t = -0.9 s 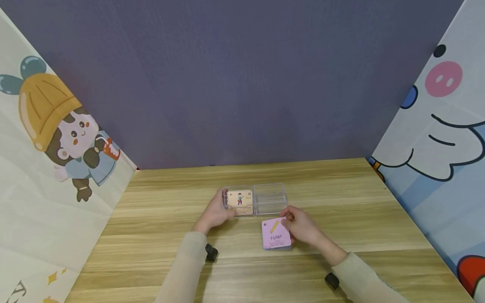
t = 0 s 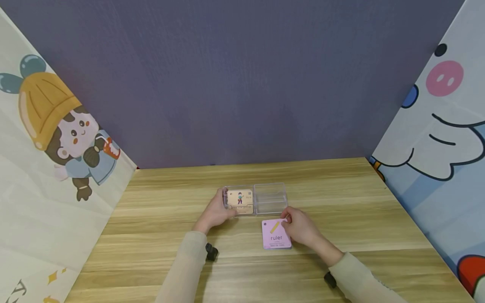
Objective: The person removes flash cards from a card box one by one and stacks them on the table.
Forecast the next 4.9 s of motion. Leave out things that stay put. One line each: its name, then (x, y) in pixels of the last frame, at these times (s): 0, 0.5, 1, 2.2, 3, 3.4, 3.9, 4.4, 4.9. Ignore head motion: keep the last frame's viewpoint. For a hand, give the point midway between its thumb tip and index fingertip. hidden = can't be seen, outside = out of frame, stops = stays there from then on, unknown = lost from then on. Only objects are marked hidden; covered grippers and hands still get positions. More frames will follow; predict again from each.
right hand: (285, 224) (286, 225) (285, 226) (285, 227) (284, 219) (280, 215) (275, 209) (272, 205) (269, 201)

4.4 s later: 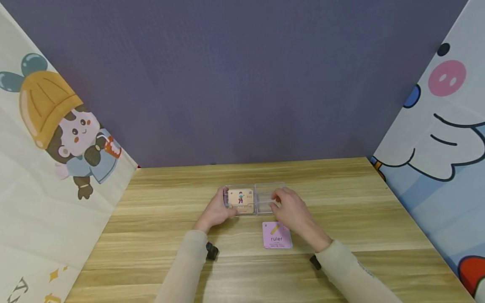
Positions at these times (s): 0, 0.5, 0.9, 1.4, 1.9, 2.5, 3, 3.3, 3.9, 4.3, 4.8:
right hand: (273, 205) (269, 200) (266, 197) (262, 193) (260, 190) (257, 190) (255, 189) (252, 190) (250, 191) stops

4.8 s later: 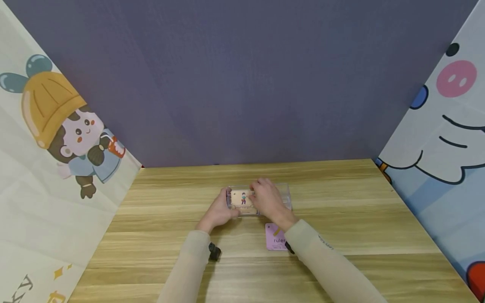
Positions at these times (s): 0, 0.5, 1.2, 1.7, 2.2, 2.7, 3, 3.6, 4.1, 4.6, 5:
peach 'play the guitar' flash card: (244, 202) (244, 202) (244, 201) (244, 197) (244, 195) (243, 194) (244, 193) (247, 194) stops
right hand: (252, 195) (252, 195) (252, 193) (251, 190) (252, 188) (251, 185) (252, 184) (254, 184) (256, 184) stops

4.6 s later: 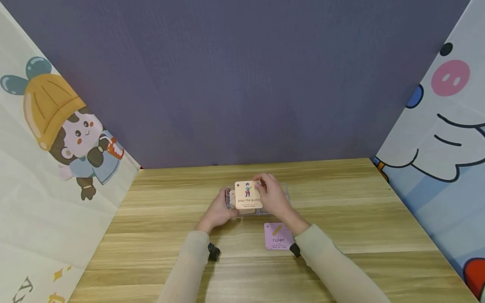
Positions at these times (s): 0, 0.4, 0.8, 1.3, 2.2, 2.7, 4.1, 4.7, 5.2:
peach 'play the guitar' flash card: (249, 194) (249, 194) (251, 195) (253, 195) (258, 197) (259, 198) (265, 205) (268, 207) (270, 209)
right hand: (256, 184) (257, 184) (259, 184) (261, 185) (266, 186) (268, 187) (274, 194) (278, 196) (280, 198)

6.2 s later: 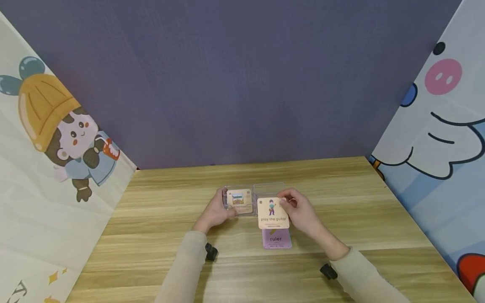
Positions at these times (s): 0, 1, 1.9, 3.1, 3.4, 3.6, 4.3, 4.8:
peach 'play the guitar' flash card: (273, 213) (275, 218) (276, 222) (276, 228) (275, 230) stops
right hand: (282, 202) (285, 207) (284, 212) (283, 217) (283, 218) (283, 220) (285, 222) (285, 223)

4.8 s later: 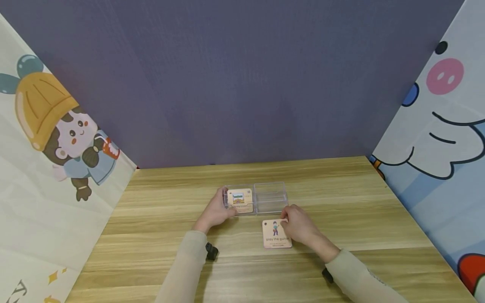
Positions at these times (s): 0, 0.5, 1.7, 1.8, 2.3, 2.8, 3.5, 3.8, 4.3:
right hand: (285, 223) (284, 224) (284, 225) (284, 225) (284, 220) (280, 214) (273, 202) (270, 199) (264, 196)

